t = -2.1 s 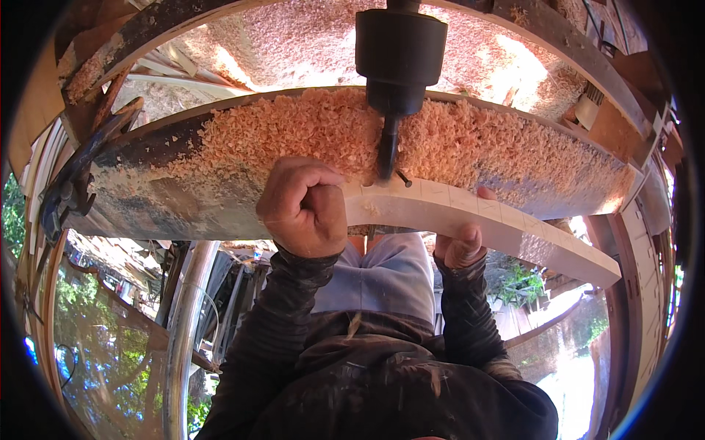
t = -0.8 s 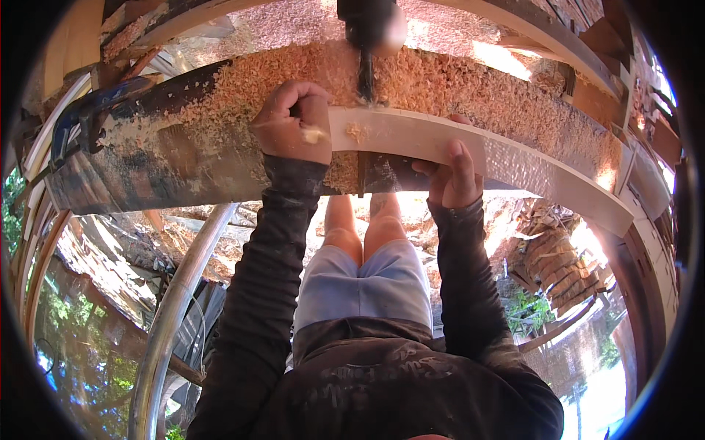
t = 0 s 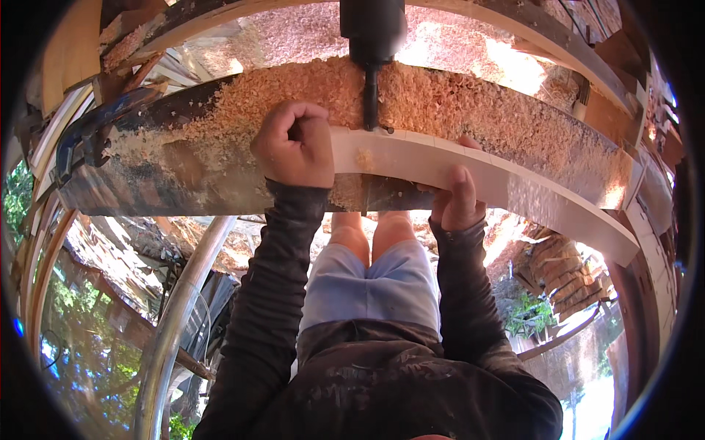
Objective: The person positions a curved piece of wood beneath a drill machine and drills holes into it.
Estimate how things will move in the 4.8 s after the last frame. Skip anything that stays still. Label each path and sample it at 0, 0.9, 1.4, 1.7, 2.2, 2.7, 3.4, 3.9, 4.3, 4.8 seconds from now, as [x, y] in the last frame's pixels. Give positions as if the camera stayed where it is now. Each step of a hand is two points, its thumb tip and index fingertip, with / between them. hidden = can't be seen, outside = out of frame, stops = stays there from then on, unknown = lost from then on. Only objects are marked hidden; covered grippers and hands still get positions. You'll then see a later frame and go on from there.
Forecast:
curved pale wooden piece: [454, 161] [445, 196] [449, 188] [450, 184] stops
left hand: [312, 121]/[321, 117] [317, 172]/[323, 167] [319, 161]/[328, 158] [320, 157]/[328, 154] [319, 156]/[328, 154] [319, 155]/[328, 153] stops
right hand: [459, 167]/[456, 139] [447, 210]/[456, 173] [448, 210]/[462, 169] [448, 206]/[463, 169] [453, 206]/[462, 169] stops

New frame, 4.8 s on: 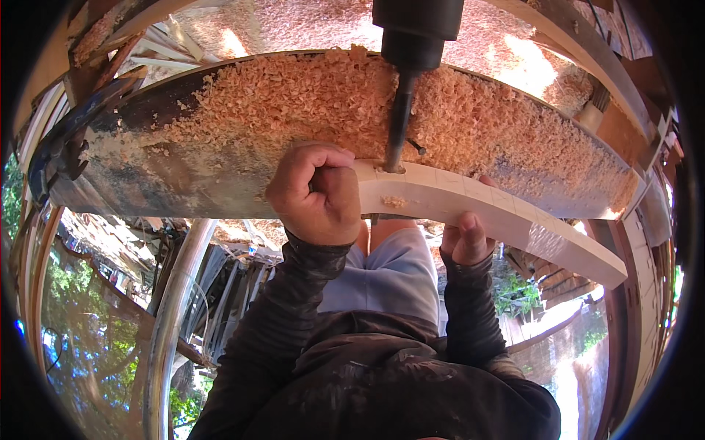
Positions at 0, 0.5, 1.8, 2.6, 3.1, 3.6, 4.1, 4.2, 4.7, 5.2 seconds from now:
curved pale wooden piece: [467, 198] [466, 196] [470, 191] [474, 188] [477, 182] [479, 181] [475, 191] [472, 199] [475, 194] [483, 187]
left hand: [330, 163]/[341, 159] [336, 165]/[344, 158] [332, 164]/[344, 157] [334, 159]/[343, 154] [332, 148]/[342, 146] [333, 137]/[340, 136] [336, 150]/[342, 153] [337, 162]/[342, 164] [337, 159]/[346, 155] [344, 145]/[353, 142]
right hand: [470, 221]/[482, 176] [473, 221]/[482, 176] [476, 216]/[483, 170] [480, 211]/[480, 170] [481, 208]/[483, 166] [481, 201]/[488, 156] [475, 203]/[483, 160] [472, 213]/[481, 168] [478, 214]/[483, 168] [484, 208]/[486, 165]

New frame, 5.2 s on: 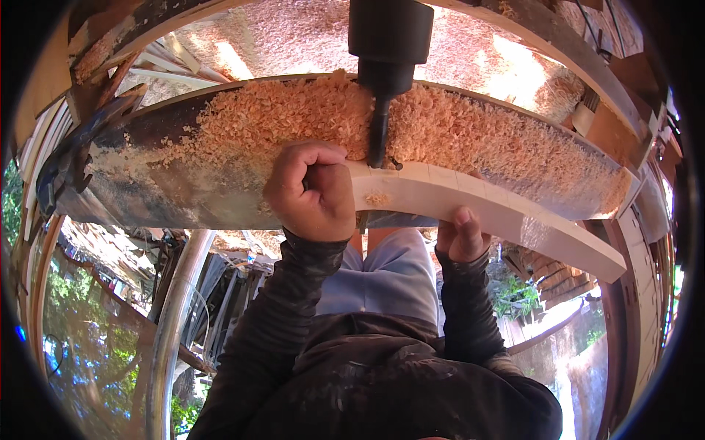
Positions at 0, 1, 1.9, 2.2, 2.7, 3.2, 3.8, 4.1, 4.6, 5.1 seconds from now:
curved pale wooden piece: [462, 194] [461, 192] [450, 208] [448, 209] [447, 200] [449, 188] [464, 190] [463, 188] [451, 191] [457, 186]
left hand: [327, 160]/[335, 156] [315, 149]/[321, 146] [316, 175]/[324, 172] [314, 175]/[323, 174] [309, 167]/[316, 164] [304, 157]/[314, 153] [325, 159]/[336, 155] [323, 155]/[334, 151] [306, 158]/[316, 154] [320, 158]/[329, 153]
right hand: [466, 214]/[470, 172] [435, 203]/[455, 164] [443, 223]/[454, 185] [444, 226]/[451, 186] [448, 218]/[451, 178] [449, 208]/[453, 166] [469, 211]/[469, 168] [458, 206]/[456, 170] [444, 210]/[442, 175] [457, 198]/[446, 176]

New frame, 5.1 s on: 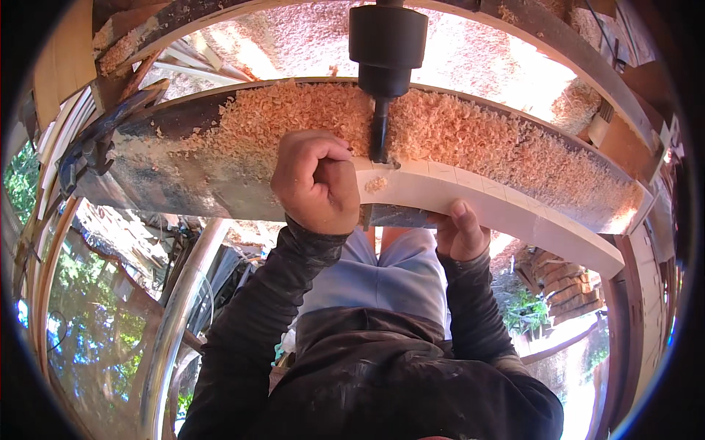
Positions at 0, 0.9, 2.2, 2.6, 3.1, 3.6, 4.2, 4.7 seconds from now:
curved pale wooden piece: [462, 190] [452, 190] [426, 260] [409, 265] [416, 222] [418, 211] [418, 205] [418, 204]
left hand: [331, 156]/[339, 152] [318, 147]/[328, 143] [320, 222]/[317, 219] [308, 231]/[305, 225] [314, 196]/[305, 198] [307, 177]/[300, 174] [336, 200]/[311, 181] [334, 194]/[311, 181]
right hand: [463, 202]/[454, 181] [453, 199]/[454, 173] [479, 270]/[493, 232] [454, 287]/[471, 249] [474, 232]/[483, 212] [473, 227]/[488, 202] [472, 226]/[490, 194] [459, 212]/[485, 188]

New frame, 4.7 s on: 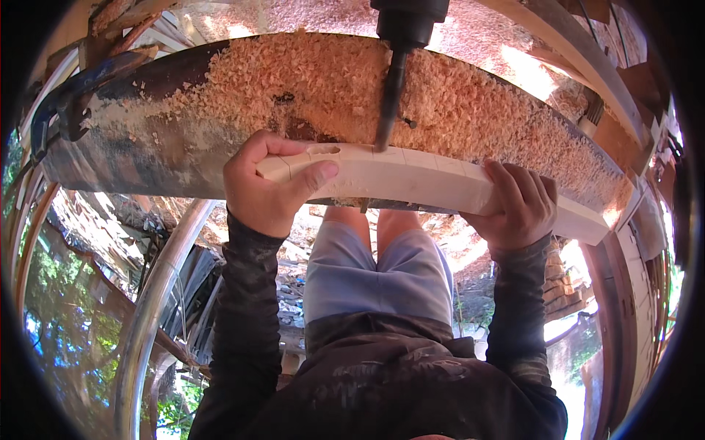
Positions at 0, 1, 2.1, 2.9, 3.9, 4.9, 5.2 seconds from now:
curved pale wooden piece: [427, 180] [426, 180] [425, 179] [429, 176] [435, 159] [415, 201] [406, 187]
left hand: [331, 168]/[306, 153] [333, 170]/[308, 156] [338, 167]/[301, 154] [335, 165]/[293, 152] [336, 151]/[298, 135] [332, 183]/[304, 173] [307, 174]/[279, 168]
right hand: [467, 193]/[496, 165] [474, 190]/[496, 168] [475, 189]/[497, 167] [474, 191]/[496, 163] [479, 174]/[501, 145] [458, 208]/[472, 184] [449, 196]/[469, 170]

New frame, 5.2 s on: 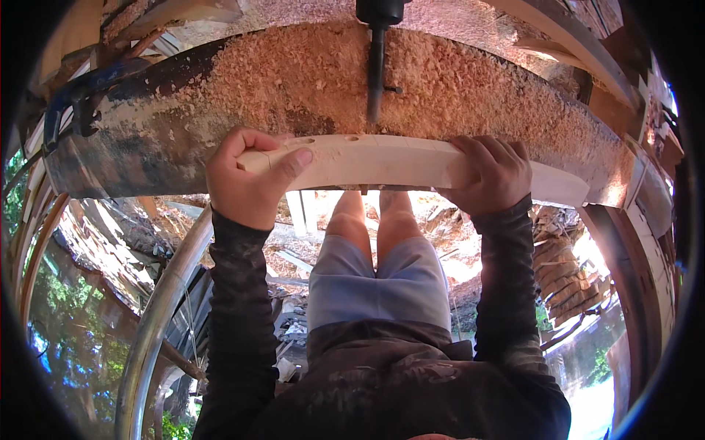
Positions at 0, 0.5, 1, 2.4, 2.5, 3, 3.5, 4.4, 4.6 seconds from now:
curved pale wooden piece: [401, 162] [404, 152] [402, 151] [403, 148] [403, 148] [406, 147] [408, 149] [412, 137] [413, 132]
left hand: [304, 155]/[277, 152] [308, 146]/[279, 139] [306, 145]/[277, 137] [311, 144]/[280, 138] [311, 144]/[278, 136] [309, 146]/[277, 137] [307, 146]/[276, 136] [313, 131]/[283, 122] [314, 124]/[283, 115]
right hand: [447, 172]/[462, 142] [458, 172]/[467, 133] [455, 169]/[468, 134] [456, 167]/[468, 130] [456, 168]/[468, 130] [450, 167]/[466, 131] [453, 172]/[468, 133] [461, 161]/[474, 123] [459, 161]/[474, 120]

